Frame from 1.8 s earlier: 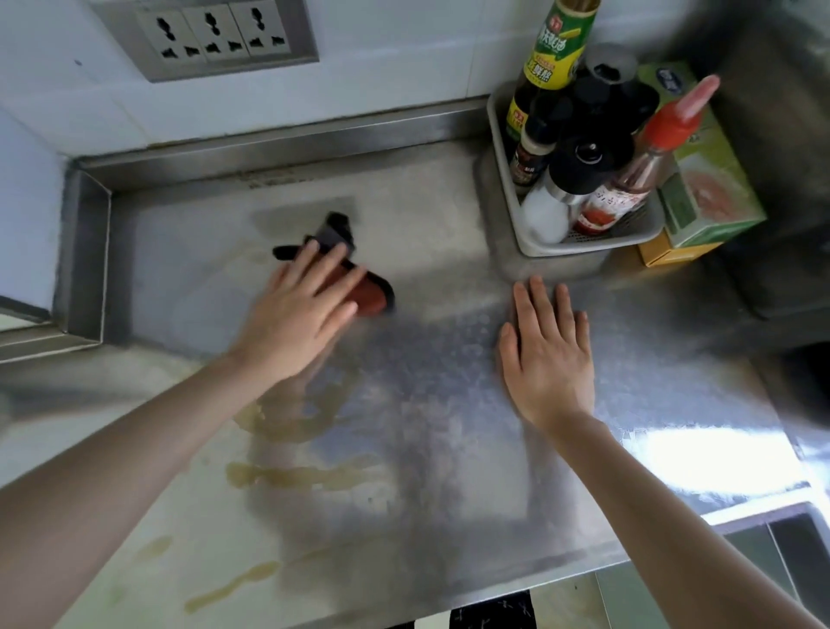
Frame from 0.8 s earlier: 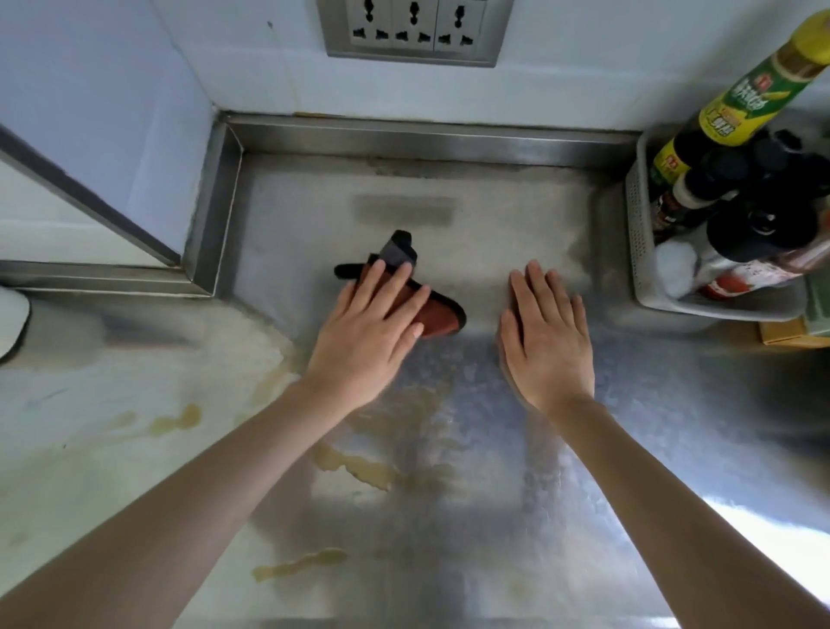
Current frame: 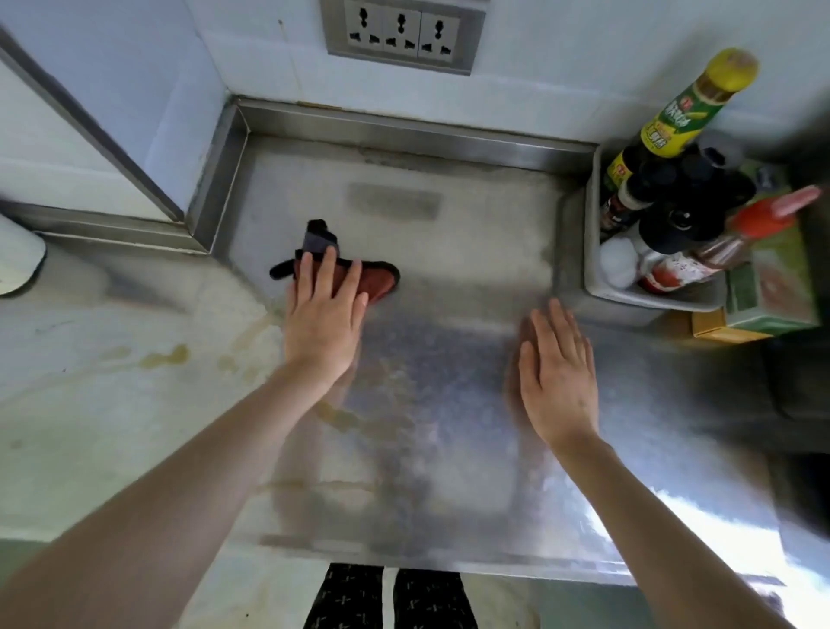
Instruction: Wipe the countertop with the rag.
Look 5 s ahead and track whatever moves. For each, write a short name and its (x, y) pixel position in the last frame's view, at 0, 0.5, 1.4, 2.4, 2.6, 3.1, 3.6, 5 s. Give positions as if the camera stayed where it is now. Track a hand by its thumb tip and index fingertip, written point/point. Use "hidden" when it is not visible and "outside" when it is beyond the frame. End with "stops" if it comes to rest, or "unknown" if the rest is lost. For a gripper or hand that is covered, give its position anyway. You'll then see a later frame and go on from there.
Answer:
red rag with black trim: (340, 270) (397, 378) (347, 464) (301, 417) (123, 452) (190, 421) (243, 308) (213, 297)
left hand: (363, 298)/(355, 271) (417, 413)/(410, 379) (260, 557)/(185, 509) (75, 541)/(8, 473) (54, 550)/(7, 472) (96, 514)/(22, 464) (200, 419)/(162, 396) outside
right hand: (532, 344)/(539, 314) (537, 402)/(548, 361) (333, 493)/(338, 426) (263, 436)/(296, 386) (111, 520)/(97, 457) (173, 468)/(176, 428) (238, 345)/(224, 316) (196, 324)/(196, 287)

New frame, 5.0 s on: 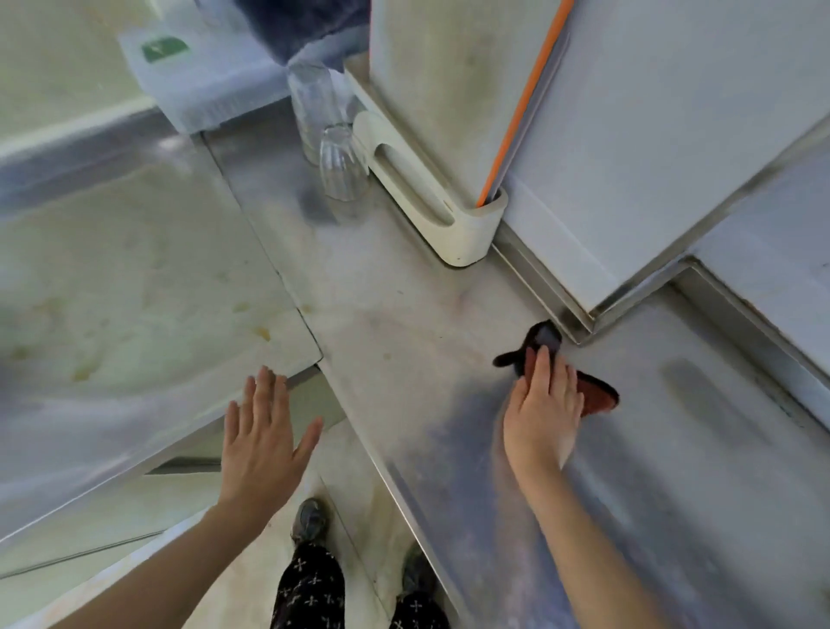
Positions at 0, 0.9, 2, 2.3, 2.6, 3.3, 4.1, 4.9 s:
red rag with black trim: (552, 374) (323, 296) (270, 199) (201, 266) (205, 186) (118, 302) (129, 288) (34, 428)
left hand: (318, 418)/(278, 375) (215, 397)/(234, 362) (194, 362)/(197, 336) (192, 362)/(196, 336) (196, 365)/(196, 334) (93, 393)/(24, 393) (76, 411)/(24, 405) outside
right hand: (525, 380)/(545, 354) (307, 318)/(316, 290) (251, 223)/(251, 204) (211, 301)/(180, 285) (196, 213)/(184, 198) (124, 336)/(105, 315) (104, 316)/(117, 293) (10, 474)/(31, 431)

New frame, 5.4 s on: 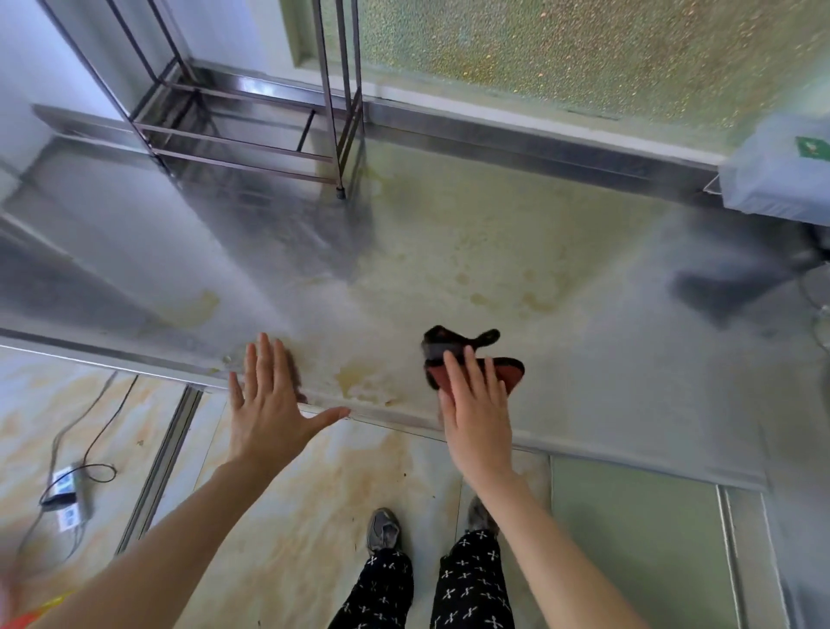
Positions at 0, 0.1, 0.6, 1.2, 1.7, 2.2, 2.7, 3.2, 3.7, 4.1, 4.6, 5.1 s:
red rag with black trim: (469, 363) (476, 368) (410, 342) (436, 340) (517, 309) (548, 283) (590, 232) (589, 201) (575, 184) (489, 239) (448, 209) (419, 181)
left hand: (351, 406)/(272, 336) (331, 403)/(249, 337) (321, 401)/(244, 336) (394, 368)/(352, 311) (481, 304)/(438, 283) (499, 308)/(467, 280) (539, 260)/(523, 238) (538, 264)/(521, 239) (519, 253)/(503, 238) (436, 264)/(412, 245) stops
right hand: (443, 388)/(448, 353) (441, 385)/(456, 356) (383, 363)/(388, 332) (422, 373)/(414, 340) (515, 339)/(500, 310) (550, 312)/(531, 286) (588, 255)/(575, 233) (583, 221)/(572, 200) (566, 199)/(555, 188) (494, 259)/(473, 243) (453, 231)/(434, 217) (419, 197)/(402, 184)

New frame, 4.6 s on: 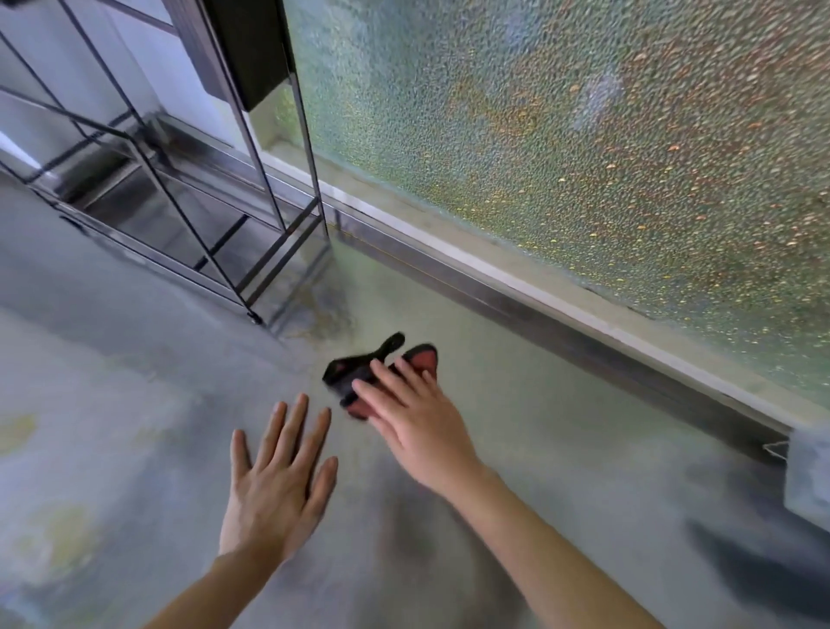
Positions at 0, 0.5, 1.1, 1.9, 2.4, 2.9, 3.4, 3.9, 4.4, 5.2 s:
red rag with black trim: (381, 377) (362, 325) (366, 323) (346, 523) (258, 592) (139, 556) (87, 507) (107, 453) (110, 370) (104, 405)
left hand: (329, 456)/(321, 409) (330, 455)/(322, 406) (282, 477)/(270, 441) (248, 622)/(216, 522) outside outside outside outside outside outside
right hand: (374, 413)/(361, 381) (352, 349)/(342, 321) (348, 348)/(341, 321) (328, 570)/(326, 517) outside/(248, 569) (97, 591)/(131, 538) (52, 543)/(76, 489) (87, 495)/(89, 443) (77, 403)/(93, 366) (68, 446)/(80, 402)

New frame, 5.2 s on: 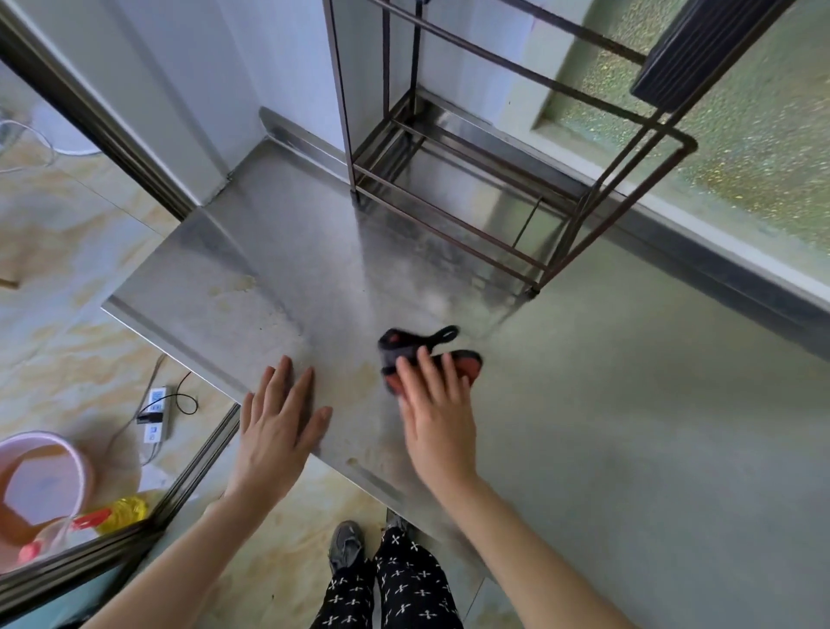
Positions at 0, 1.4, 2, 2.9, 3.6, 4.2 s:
red rag with black trim: (427, 363) (398, 431) (373, 336) (345, 373) (340, 395) (328, 367)
left hand: (330, 408)/(307, 362) (385, 433)/(396, 417) (393, 287)/(387, 277) (315, 322)/(323, 320) (216, 325)/(235, 291) (238, 345)/(250, 306)
right hand: (406, 395)/(405, 359) (429, 426)/(429, 437) (406, 344)/(426, 336) (400, 382)/(409, 379) (331, 387)/(376, 358) (308, 364)/(346, 340)

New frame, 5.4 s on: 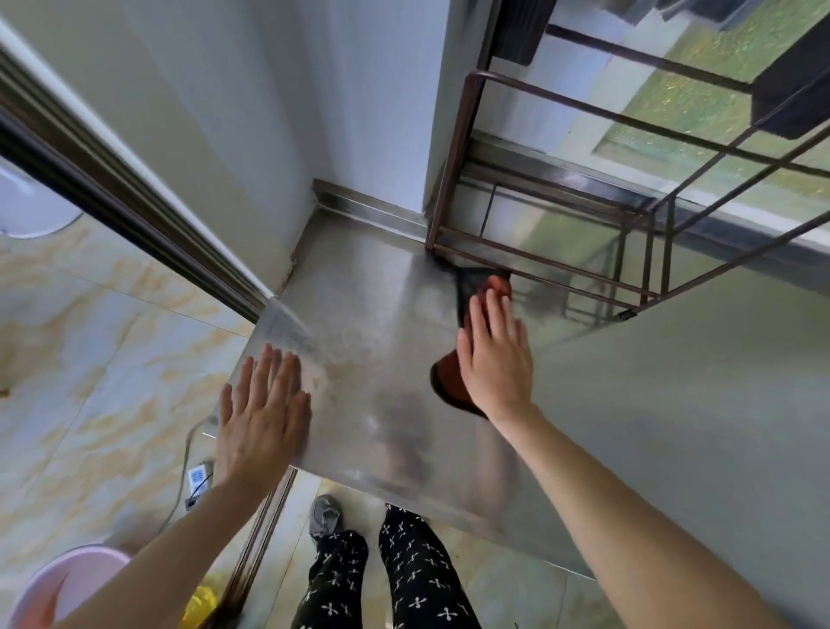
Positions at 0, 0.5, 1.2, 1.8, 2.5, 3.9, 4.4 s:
red rag with black trim: (472, 340) (376, 317) (344, 318) (370, 429) (275, 393) (516, 483) outside
left hand: (299, 393)/(285, 351) (280, 385)/(272, 347) (231, 418)/(234, 371) (234, 472)/(212, 392) (292, 381)/(269, 338) (522, 535)/(520, 506) outside
right hand: (466, 333)/(478, 306) (356, 308)/(359, 276) (322, 307)/(331, 277) (337, 433)/(371, 406) (424, 439)/(452, 411) (589, 537)/(597, 511) outside

